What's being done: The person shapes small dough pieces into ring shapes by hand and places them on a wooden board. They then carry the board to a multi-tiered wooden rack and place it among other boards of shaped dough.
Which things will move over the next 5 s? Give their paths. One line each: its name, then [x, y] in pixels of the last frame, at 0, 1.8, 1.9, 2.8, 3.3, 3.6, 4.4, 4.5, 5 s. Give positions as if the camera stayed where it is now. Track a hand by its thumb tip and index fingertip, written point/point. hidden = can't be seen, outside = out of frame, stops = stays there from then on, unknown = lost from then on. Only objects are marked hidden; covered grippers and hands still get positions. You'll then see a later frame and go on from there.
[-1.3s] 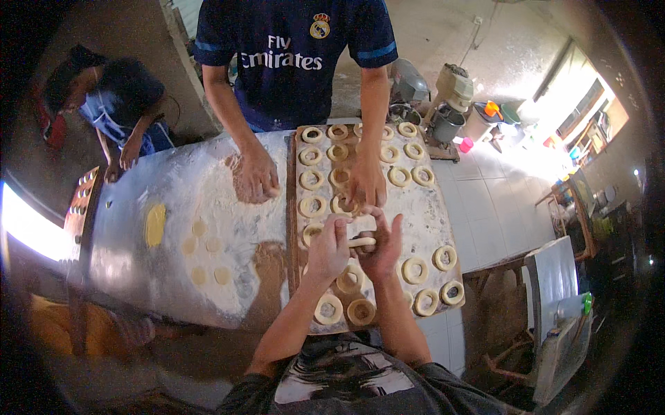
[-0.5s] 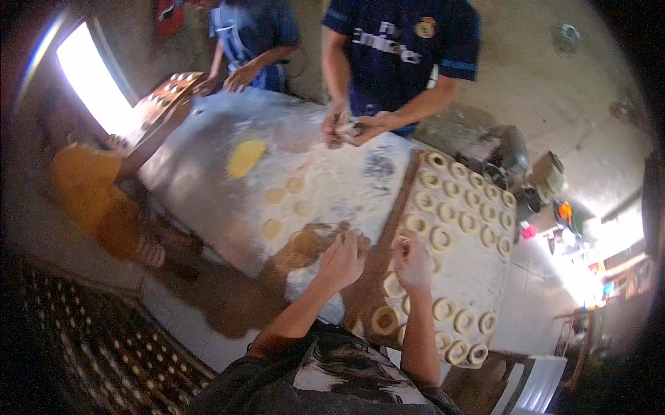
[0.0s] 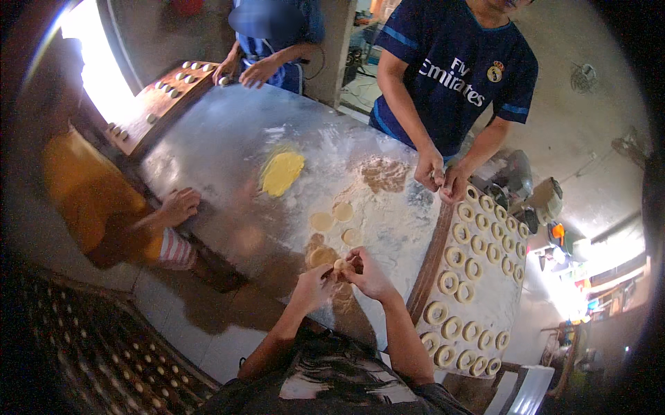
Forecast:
small dough piece: [340, 267] [485, 305] stops
small dough piece: [322, 256] [322, 256] [322, 256] [318, 253] [356, 260] [425, 280] [504, 316] [500, 318] [498, 312]
left hand: [335, 279]/[330, 272] [497, 287]/[486, 272] [491, 285]/[481, 268] [313, 261]/[307, 249] [351, 258]/[349, 239] [427, 274]/[429, 265] [511, 306]/[510, 292] [518, 295]/[515, 278] [378, 265]/[367, 246]
right hand: [344, 271]/[350, 259] [504, 294]/[510, 293] [504, 294]/[512, 292] [319, 256]/[327, 245] [377, 247]/[370, 234] [451, 278]/[440, 265] [518, 307]/[510, 296] [523, 302]/[518, 297] [394, 247]/[396, 243]

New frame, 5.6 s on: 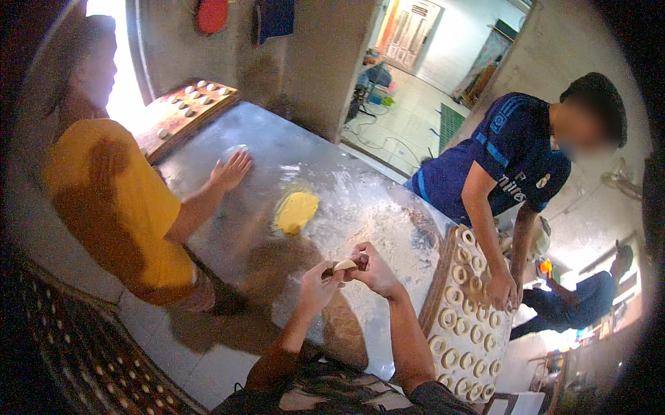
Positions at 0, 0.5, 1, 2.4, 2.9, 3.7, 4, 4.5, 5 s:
wooden board of dough rings: [474, 316] [474, 316] [474, 316] [474, 316] [474, 316] [472, 318] [471, 323] [482, 349] [530, 384]
small dough piece: [462, 326] [462, 326] [462, 326] [462, 326] [462, 326] [462, 326] [467, 329] [467, 369] hidden
small dough piece: [477, 334] [477, 334] [477, 334] [477, 334] [477, 334] [477, 334] [479, 333] [485, 370] hidden
small dough piece: [490, 342] [490, 342] [490, 342] [490, 342] [490, 342] [490, 342] [492, 341] [499, 372] hidden
small dough piece: [345, 266] [389, 285] [484, 332] [502, 346] [502, 346] [502, 346] [505, 345] [511, 370] hidden
left hand: [344, 275]/[339, 267] [391, 283]/[387, 265] [486, 323]/[482, 323] [489, 355]/[494, 335] [469, 387]/[484, 366] [395, 344]/[369, 336] [401, 350]/[383, 345] outside/[412, 414] outside
right hand: [348, 271]/[352, 254] [404, 277]/[403, 262] [508, 327]/[503, 316] [492, 363]/[508, 347] [475, 386]/[495, 370] [502, 375]/[485, 374] [510, 370]/[488, 368] [514, 399]/[502, 392] outside/[526, 399]

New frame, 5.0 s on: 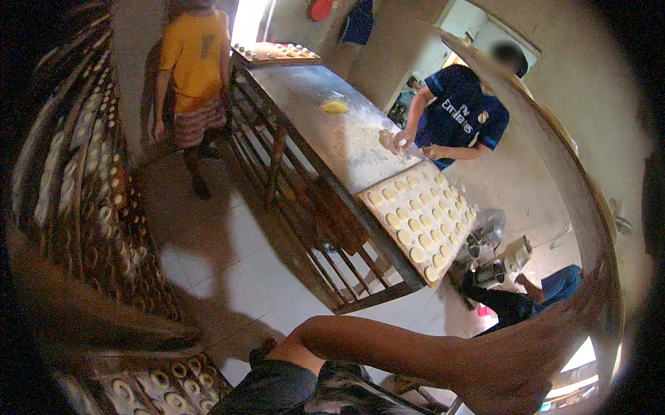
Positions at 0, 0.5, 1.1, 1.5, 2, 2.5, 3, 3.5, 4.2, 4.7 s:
wooden board of dough rings: [577, 176] [439, 96] [246, 87] [194, 45] [160, 39] [111, 40] [115, 23] [98, 23] [67, 50] hidden
small dough piece: hidden hidden [208, 88] [170, 43] [143, 40] [89, 54] [89, 44] [67, 45] hidden hidden
small dough piece: hidden hidden [254, 74] [200, 33] [163, 29] [112, 34] [111, 25] [88, 27] hidden hidden
small dough piece: hidden hidden [292, 66] [220, 27] [178, 19] [135, 13] [137, 5] [111, 9] hidden hidden
small dough piece: hidden hidden [314, 61] [236, 24] [205, 8] outside outside outside hidden hidden
left hand: [559, 388]/[607, 328] [523, 297]/[532, 230] [286, 229]/[247, 195] [191, 121]/[173, 108] [191, 79]/[172, 75] [157, 58]/[127, 70] [137, 52]/[99, 74] [96, 52]/[76, 60] [70, 61]/[70, 73] [181, 180]/[178, 179]
right hand: [608, 272]/[590, 266] [532, 171]/[505, 172] [394, 88]/[363, 98] [326, 28]/[295, 49] [254, 4]/[230, 27] [183, 6]/[162, 30] [157, 12]/[137, 37] [123, 13]/[105, 41] [104, 36]/[92, 45] [169, 177]/[170, 184]

